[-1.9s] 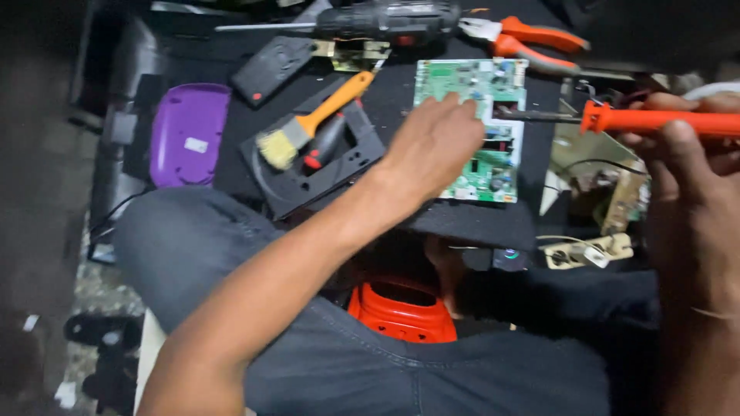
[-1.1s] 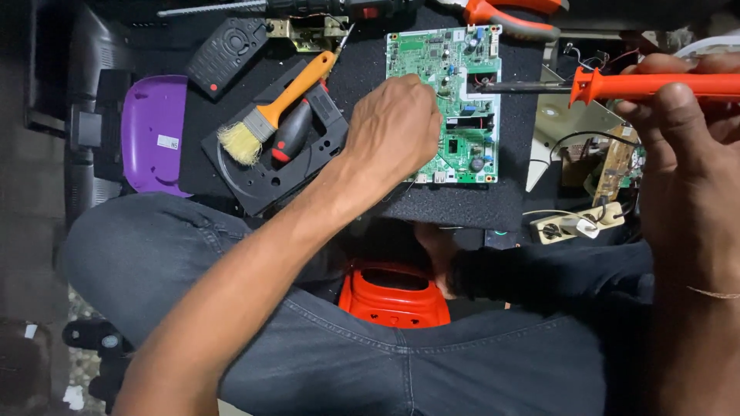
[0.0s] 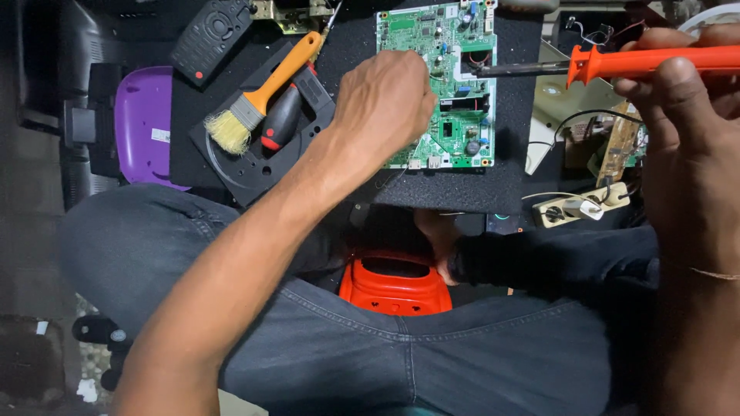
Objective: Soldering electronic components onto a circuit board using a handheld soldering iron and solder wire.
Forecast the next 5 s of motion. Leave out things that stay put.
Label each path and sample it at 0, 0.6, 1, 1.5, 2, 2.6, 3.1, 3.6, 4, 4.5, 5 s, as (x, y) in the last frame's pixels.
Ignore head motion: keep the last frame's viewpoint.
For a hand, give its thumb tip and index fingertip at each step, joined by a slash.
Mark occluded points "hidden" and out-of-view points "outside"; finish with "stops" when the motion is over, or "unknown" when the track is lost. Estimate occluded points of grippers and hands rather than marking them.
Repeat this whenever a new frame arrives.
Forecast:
thin solder wire: (400, 173) (404, 167) (405, 165) (405, 169) (402, 167) (403, 166) (404, 166) (404, 163) (406, 157) (409, 156) (412, 152)
left hand: (427, 95)/(412, 113) (428, 95)/(406, 115) (424, 95)/(417, 112) (437, 99)/(424, 116) (432, 91)/(422, 105) (422, 92)/(418, 114) (424, 90)/(420, 105) (432, 88)/(428, 104) (437, 96)/(423, 103) (432, 92)/(414, 110) (412, 98)/(412, 92)
right hand: (672, 61)/(694, 43) (672, 64)/(694, 42) (667, 61)/(694, 42) (669, 58)/(685, 43) (675, 60)/(694, 38) (676, 66)/(659, 46) (679, 68)/(655, 50) (668, 68)/(654, 62) (680, 69)/(668, 63) (681, 73)/(674, 59) (673, 65)/(705, 45)

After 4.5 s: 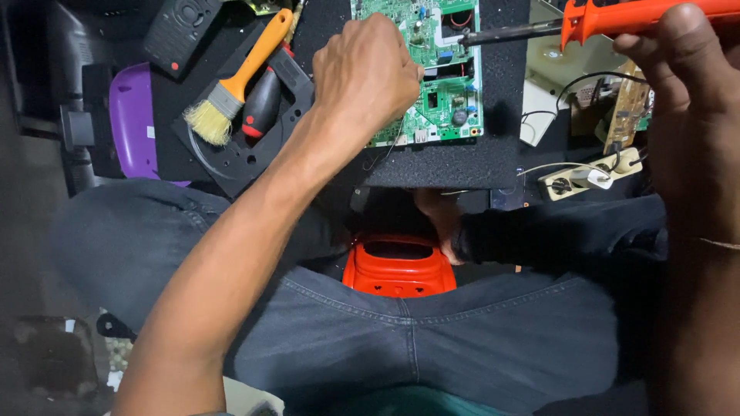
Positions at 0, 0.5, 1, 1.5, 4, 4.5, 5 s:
thin solder wire: (397, 136) (399, 131) (396, 135) (393, 145) (418, 119) (408, 130) (393, 132)
left hand: (416, 66)/(398, 86) (395, 74)/(395, 68) (410, 70)/(409, 87) (401, 64)/(400, 85) (408, 85)/(407, 92) (403, 79)/(402, 84) (390, 80)/(390, 88)
right hand: (677, 17)/(670, 3) (666, 8)/outside (691, 11)/outside outside unknown

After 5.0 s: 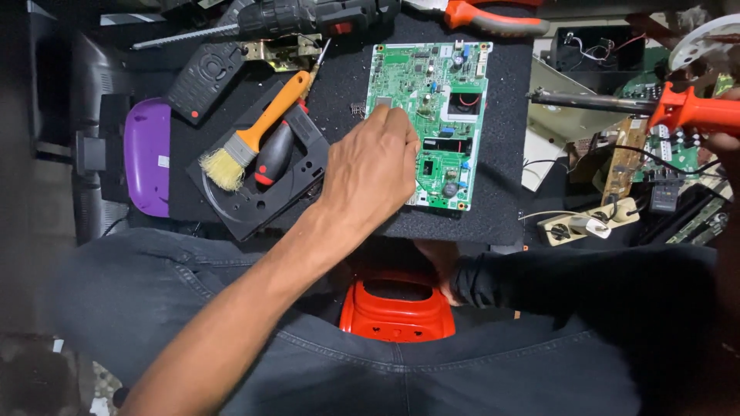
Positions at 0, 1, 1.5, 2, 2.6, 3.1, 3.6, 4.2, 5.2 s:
orange soldering iron: hidden (687, 112) (689, 108) (654, 117) (661, 107) (658, 79) (648, 6) (579, 84) (573, 109)
green circuit board: (428, 125) (423, 122) (420, 108) stops
thin solder wire: (407, 189) (374, 197) (378, 190) (379, 185) (374, 158) (366, 145) (365, 134) (432, 140) (458, 149)
left hand: (405, 140)/(405, 147) (382, 133)/(382, 135) (381, 124)/(383, 129) (389, 118)/(384, 126) (382, 104)/(375, 108) (367, 114)/(375, 105) (368, 106)/(373, 89) (423, 145)/(431, 138) (447, 154)/(456, 149)

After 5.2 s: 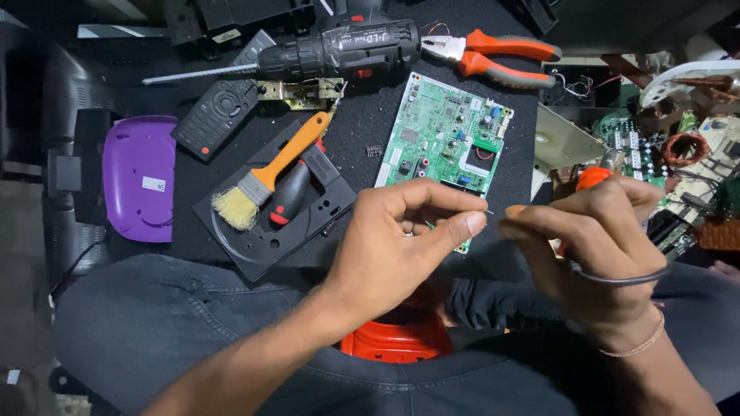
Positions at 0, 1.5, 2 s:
orange soldering iron: (594, 179) (553, 188) (548, 188)
thin solder wire: (488, 213) (474, 214) (465, 214)
left hand: (480, 219)/(484, 211) (468, 220)/(470, 211) (460, 216)/(462, 210)
right hand: (502, 219)/(514, 212) (482, 217)/(488, 214) (472, 216)/(478, 220)

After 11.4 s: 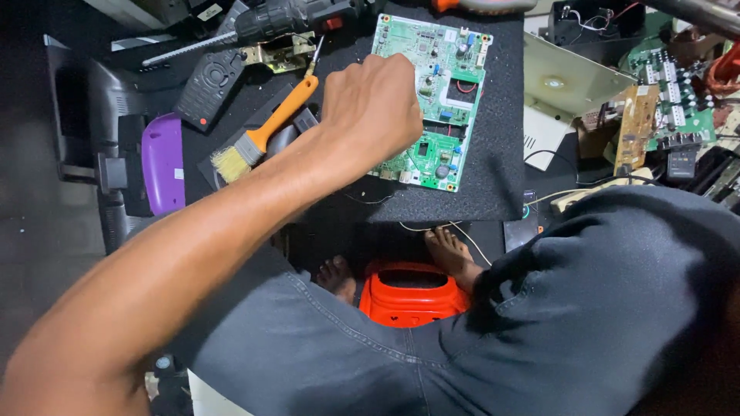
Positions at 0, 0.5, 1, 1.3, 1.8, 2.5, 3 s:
orange soldering iron: hidden hidden (692, 5) outside outside outside outside
thin solder wire: (414, 162) (408, 158) (415, 111) (416, 117) (418, 112) (423, 115) (415, 124)
left hand: (390, 102)/(393, 114) (384, 105)/(385, 124) (389, 96)/(391, 107) (396, 107)/(393, 117) (399, 119)/(405, 109) (398, 109)/(398, 115) (378, 108)/(392, 118)

